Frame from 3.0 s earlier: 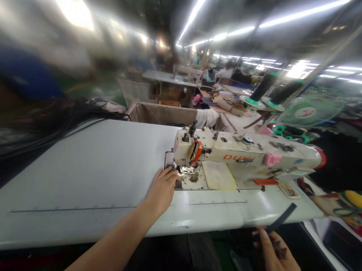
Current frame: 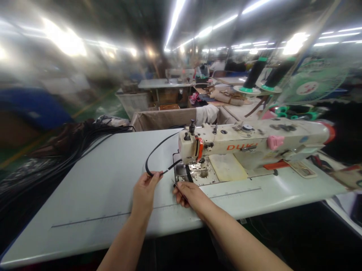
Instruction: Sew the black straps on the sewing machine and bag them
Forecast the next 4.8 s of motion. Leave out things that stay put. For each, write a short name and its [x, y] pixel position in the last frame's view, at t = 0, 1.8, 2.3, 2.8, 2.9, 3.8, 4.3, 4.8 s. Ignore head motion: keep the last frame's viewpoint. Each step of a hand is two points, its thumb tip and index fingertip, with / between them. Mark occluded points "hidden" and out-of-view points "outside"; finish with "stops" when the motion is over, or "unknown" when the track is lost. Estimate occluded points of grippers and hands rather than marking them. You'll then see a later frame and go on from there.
black strap: [189, 178] [189, 174] [189, 174] [188, 175] [189, 175] [194, 188] [192, 185] [186, 169]
small thread snips: [180, 190] [191, 193] [192, 194] [191, 195] [191, 195] [206, 198] stops
right hand: [176, 179]/[175, 192] [196, 192]/[191, 178] [196, 192]/[191, 179] [196, 194]/[191, 180] [196, 195]/[191, 180] [208, 195]/[202, 186] [208, 196]/[202, 189] [207, 196]/[202, 189]

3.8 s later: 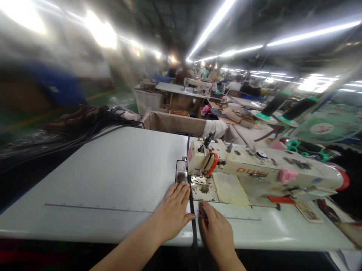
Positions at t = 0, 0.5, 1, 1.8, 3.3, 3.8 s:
black strap: [192, 202] [191, 198] [188, 179] [191, 135] [184, 148] [169, 155]
left hand: [196, 215]/[192, 189] [195, 213]/[192, 189] [192, 206]/[192, 191] [189, 196]/[190, 186] [188, 171]/[191, 168] [181, 176]/[183, 177]
right hand: [205, 213]/[201, 201] [205, 214]/[201, 205] [204, 214]/[200, 205] [206, 217]/[200, 207] [205, 219]/[199, 210] [204, 218]/[199, 210]

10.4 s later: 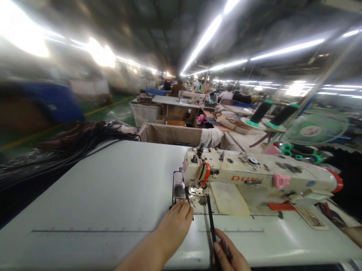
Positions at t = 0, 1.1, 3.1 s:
black strap: [187, 196] hidden [171, 157]
black strap: [214, 236] [209, 240] [191, 210]
small thread snips: [225, 249] [219, 253] [202, 229]
left hand: [187, 215]/[193, 208] [181, 198]/[185, 192] [170, 171]/[170, 176]
right hand: [215, 240]/[209, 229] [211, 245]/[206, 233] [195, 223]/[190, 219]

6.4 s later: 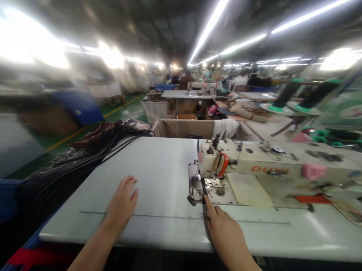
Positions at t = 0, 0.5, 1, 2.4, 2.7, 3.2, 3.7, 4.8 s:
black strap: [205, 190] [209, 208] [208, 205] [205, 189] hidden hidden hidden [179, 154]
small thread snips: [206, 217] [215, 218] [224, 219] [224, 222] stops
left hand: [136, 189]/[137, 181] [207, 211]/[207, 194] [214, 223]/[206, 192] [206, 209]/[208, 197] [202, 200]/[205, 190] [198, 192]/[203, 186] [203, 174]/[207, 171] [193, 184]/[196, 184]
right hand: [215, 217]/[206, 197] [214, 217]/[211, 201] [225, 216]/[219, 205] [228, 220]/[219, 206] [227, 220]/[218, 207] [227, 221]/[219, 208] [227, 221]/[219, 210] [226, 221]/[219, 212]

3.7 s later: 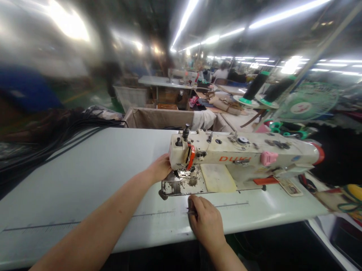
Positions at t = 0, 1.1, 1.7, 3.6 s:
black strap: hidden [151, 145] [146, 161] [158, 207]
left hand: [177, 165]/[181, 162] [166, 176]/[170, 175] [175, 192]/[178, 181] [177, 162]/[177, 154]

